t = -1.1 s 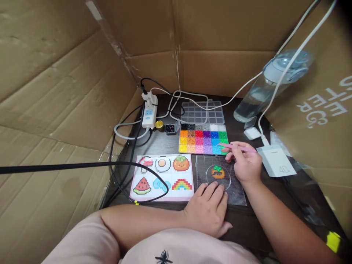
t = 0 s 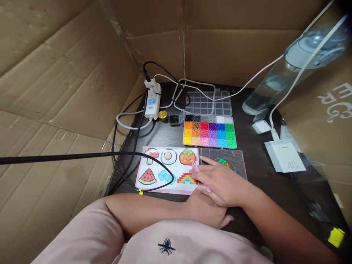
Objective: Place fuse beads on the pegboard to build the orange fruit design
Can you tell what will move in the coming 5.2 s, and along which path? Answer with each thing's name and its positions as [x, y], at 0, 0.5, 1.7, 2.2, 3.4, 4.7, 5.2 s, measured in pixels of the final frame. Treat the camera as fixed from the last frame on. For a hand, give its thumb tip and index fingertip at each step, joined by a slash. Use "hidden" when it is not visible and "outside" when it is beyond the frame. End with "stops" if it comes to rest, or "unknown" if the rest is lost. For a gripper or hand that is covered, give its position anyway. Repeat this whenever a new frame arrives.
pink tweezers: [201, 179] [208, 178] [253, 139] [242, 136] [212, 132] stops
left hand: [234, 217]/[229, 194] [233, 219]/[228, 195] [234, 217]/[232, 186] stops
right hand: [199, 186]/[193, 181] [208, 185]/[195, 177] [245, 137]/[244, 134] [236, 134]/[234, 132] [206, 127]/[205, 130] [204, 129]/[203, 131] [204, 130]/[203, 132]

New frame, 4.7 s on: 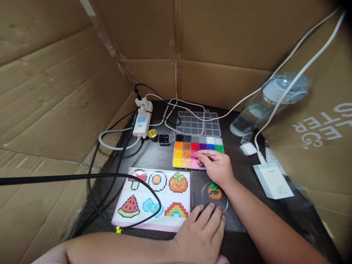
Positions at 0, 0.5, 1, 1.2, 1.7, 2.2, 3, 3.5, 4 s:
pink tweezers: [203, 157] [203, 157] [203, 157] [204, 157] [204, 157] [234, 163] [236, 206] stops
right hand: [196, 153]/[195, 154] [196, 154]/[194, 155] [196, 155]/[195, 155] [196, 155]/[194, 155] [198, 154]/[195, 154] [225, 163]/[221, 161] [232, 205]/[225, 200] stops

